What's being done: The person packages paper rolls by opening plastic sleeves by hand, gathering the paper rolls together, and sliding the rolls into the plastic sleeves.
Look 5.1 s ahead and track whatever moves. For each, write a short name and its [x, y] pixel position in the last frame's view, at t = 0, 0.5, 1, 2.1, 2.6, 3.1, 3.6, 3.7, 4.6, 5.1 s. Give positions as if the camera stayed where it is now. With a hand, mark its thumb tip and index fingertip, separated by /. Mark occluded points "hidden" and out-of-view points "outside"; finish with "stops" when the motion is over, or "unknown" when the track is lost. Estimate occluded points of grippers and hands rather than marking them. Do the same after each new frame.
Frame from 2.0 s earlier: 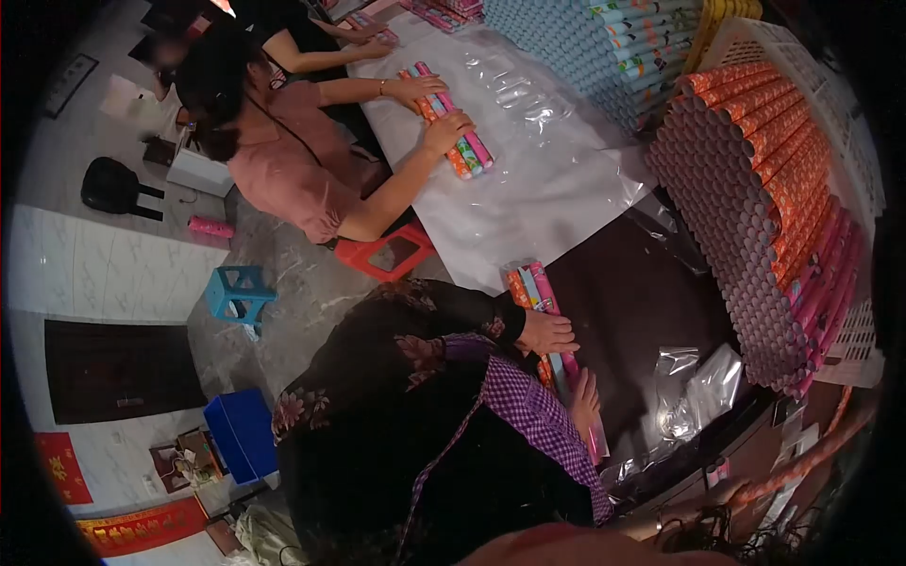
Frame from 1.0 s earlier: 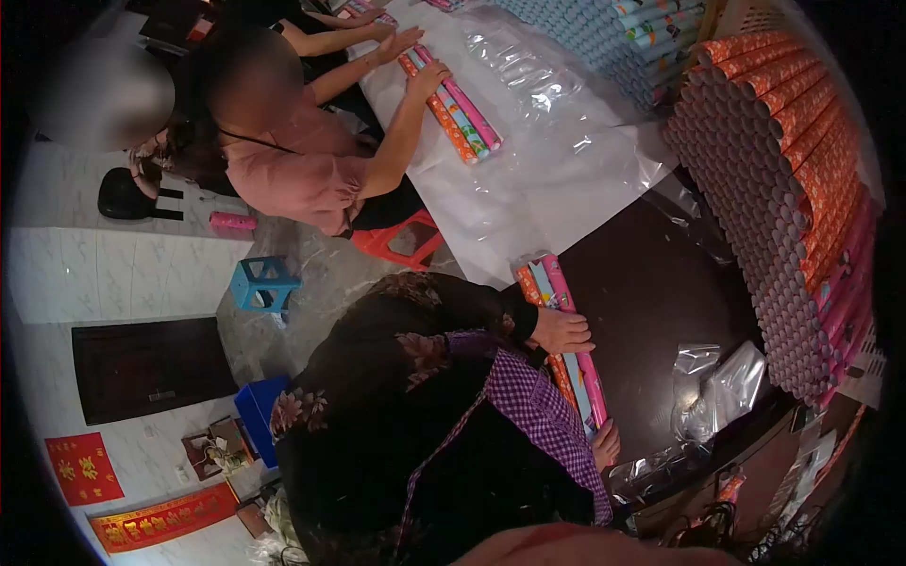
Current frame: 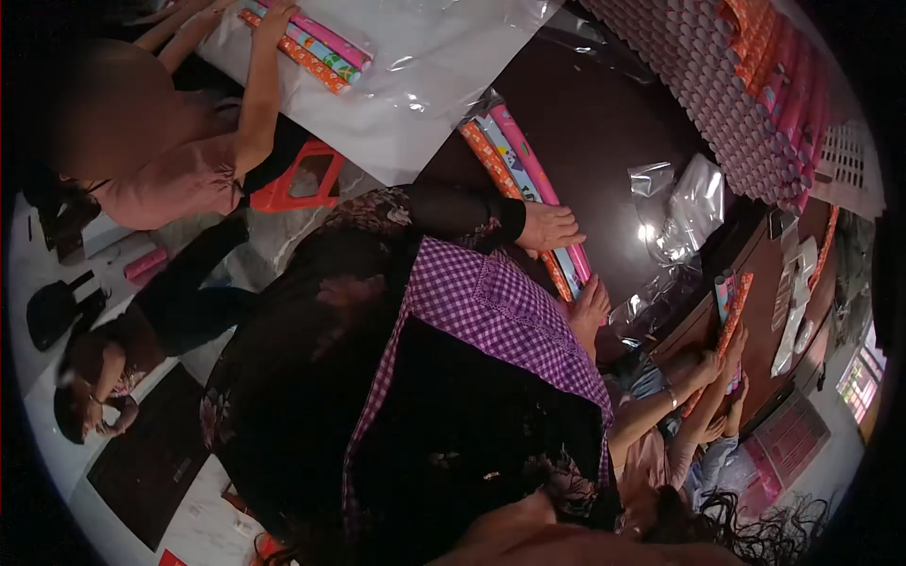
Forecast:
bundle of patterned paper rolls in a clear sleeve: [535, 198] [556, 221] [553, 218] [532, 163] [540, 194] [539, 208] [541, 214] [543, 213] [542, 203] [541, 217]
left hand: [531, 256]/[582, 234] [547, 298]/[597, 289] [516, 234]/[575, 207] [528, 242]/[575, 211] [530, 252]/[577, 223] [534, 267]/[579, 236] [540, 265]/[583, 233] [540, 265]/[584, 234] [548, 305]/[593, 289] [517, 251]/[575, 227]
right hand: [559, 296]/[597, 273] [558, 319]/[599, 309] [728, 345]/[759, 354] [547, 274]/[592, 253] [562, 319]/[602, 309] [589, 320]/[604, 315] [594, 317]/[592, 311] [594, 316]/[589, 309] [582, 310]/[576, 308] [584, 322]/[579, 319]

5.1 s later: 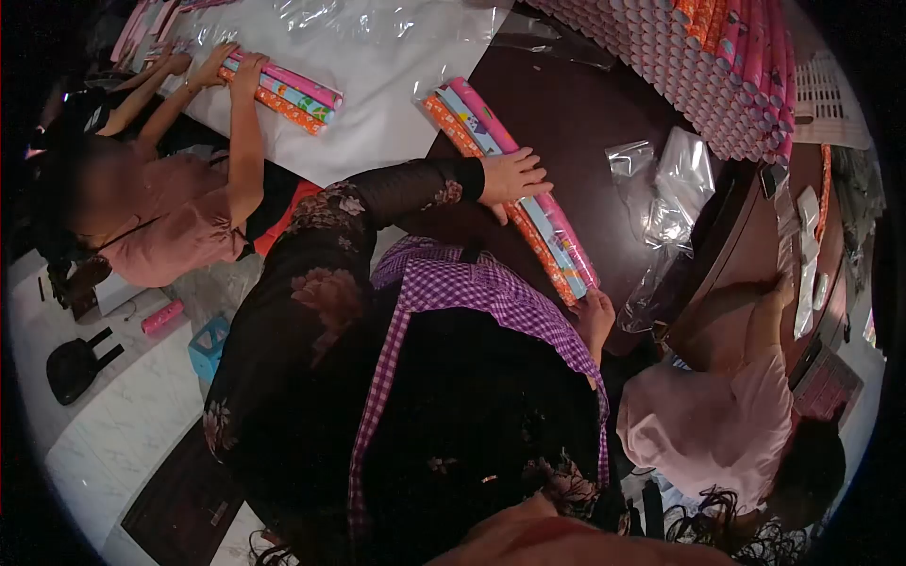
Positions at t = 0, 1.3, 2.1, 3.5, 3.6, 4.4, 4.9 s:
left hand: [502, 221]/[550, 184] [523, 233]/[562, 198] [523, 235]/[563, 202] [541, 256]/[580, 232] [547, 263]/[586, 241] [549, 276]/[588, 257] [555, 288]/[595, 270]

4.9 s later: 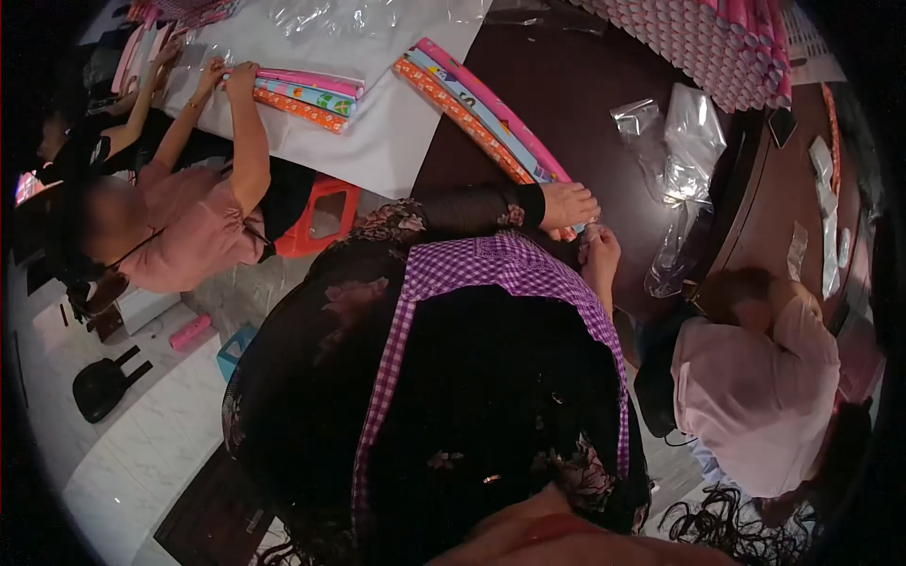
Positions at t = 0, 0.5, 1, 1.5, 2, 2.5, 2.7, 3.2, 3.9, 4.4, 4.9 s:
left hand: [555, 233]/[595, 210] [555, 233]/[596, 212] [552, 234]/[594, 212] [552, 235]/[596, 210] [552, 233]/[596, 214] [551, 238]/[597, 213] [552, 234]/[597, 214] [553, 234]/[597, 212] [549, 239]/[597, 215] [550, 243]/[603, 214] [519, 201]/[564, 164]
right hand: [590, 225]/[586, 228] [598, 221]/[592, 222] [578, 235]/[574, 235] [586, 230]/[583, 238] [581, 236]/[575, 238] [585, 234]/[583, 242] [585, 235]/[582, 244] [567, 251]/[565, 245] [571, 246]/[567, 254] [569, 246]/[563, 253] [566, 254]/[562, 248]

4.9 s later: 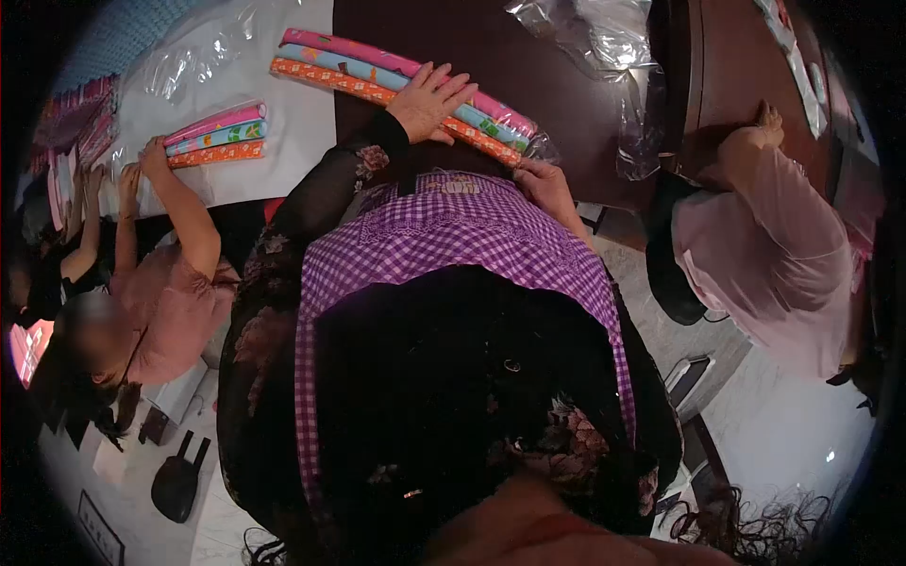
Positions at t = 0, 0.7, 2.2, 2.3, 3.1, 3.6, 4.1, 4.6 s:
right hand: [519, 171]/[512, 167] [523, 165]/[519, 162] [532, 158]/[520, 154] [534, 160]/[523, 155] [532, 156]/[524, 154] [529, 176]/[526, 175] [535, 170]/[526, 168] [519, 173]/[516, 171]

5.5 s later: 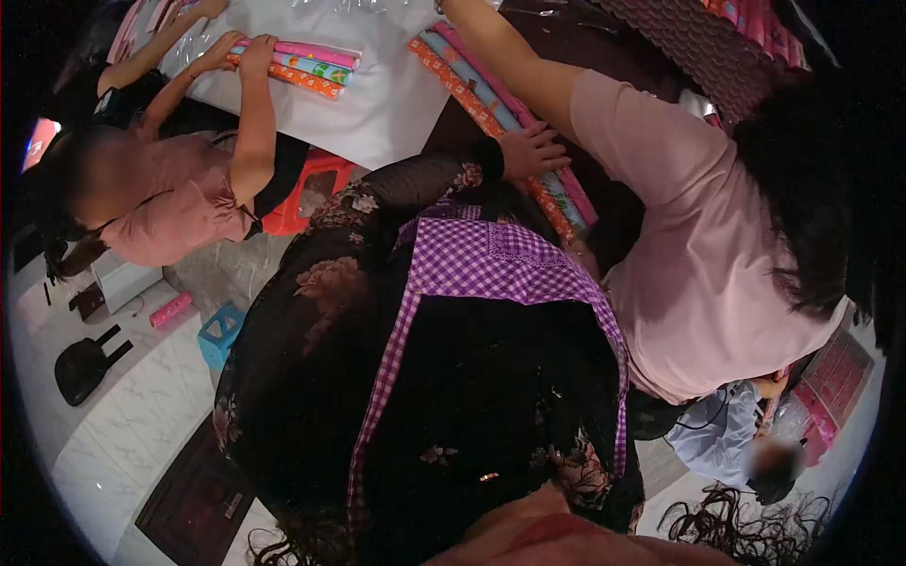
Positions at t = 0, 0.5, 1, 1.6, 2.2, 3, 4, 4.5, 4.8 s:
bundle of patterned paper rolls in a clear sleeve: [512, 123] [518, 127] [518, 127] [529, 147] [523, 134] [530, 139] stops
left hand: [521, 192]/[568, 159] [530, 193]/[573, 165] [521, 179]/[562, 170] [537, 200]/[579, 172] [528, 185]/[574, 156] [544, 211]/[582, 179] stops
right hand: [566, 240]/[558, 240] [568, 247]/[565, 243] [575, 243]/[568, 252] [577, 256]/[574, 246] [587, 251]/[579, 243] [568, 243]/[564, 243] [598, 243]/[584, 246] [586, 239]/[580, 238] [588, 239]/[582, 242]

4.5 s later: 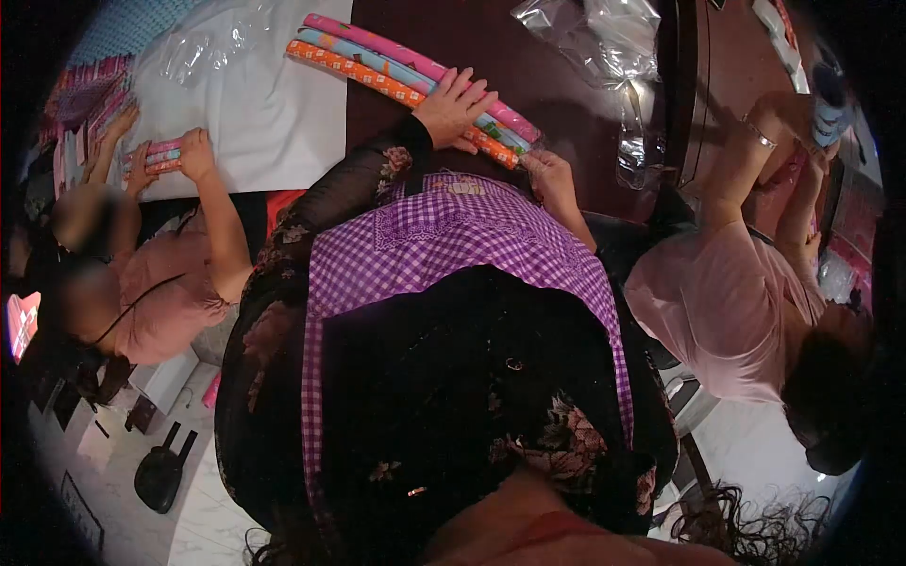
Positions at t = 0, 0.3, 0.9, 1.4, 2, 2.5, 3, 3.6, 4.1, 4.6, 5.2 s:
right hand: [525, 155]/[520, 157] [528, 155]/[524, 160] [528, 149]/[523, 153] [528, 162]/[521, 164] [524, 176]/[517, 169] [513, 166]/[510, 171] [517, 157]/[512, 168] [520, 157]/[519, 169] [533, 150]/[528, 145] [528, 139]/[523, 138] [526, 160]/[521, 162]

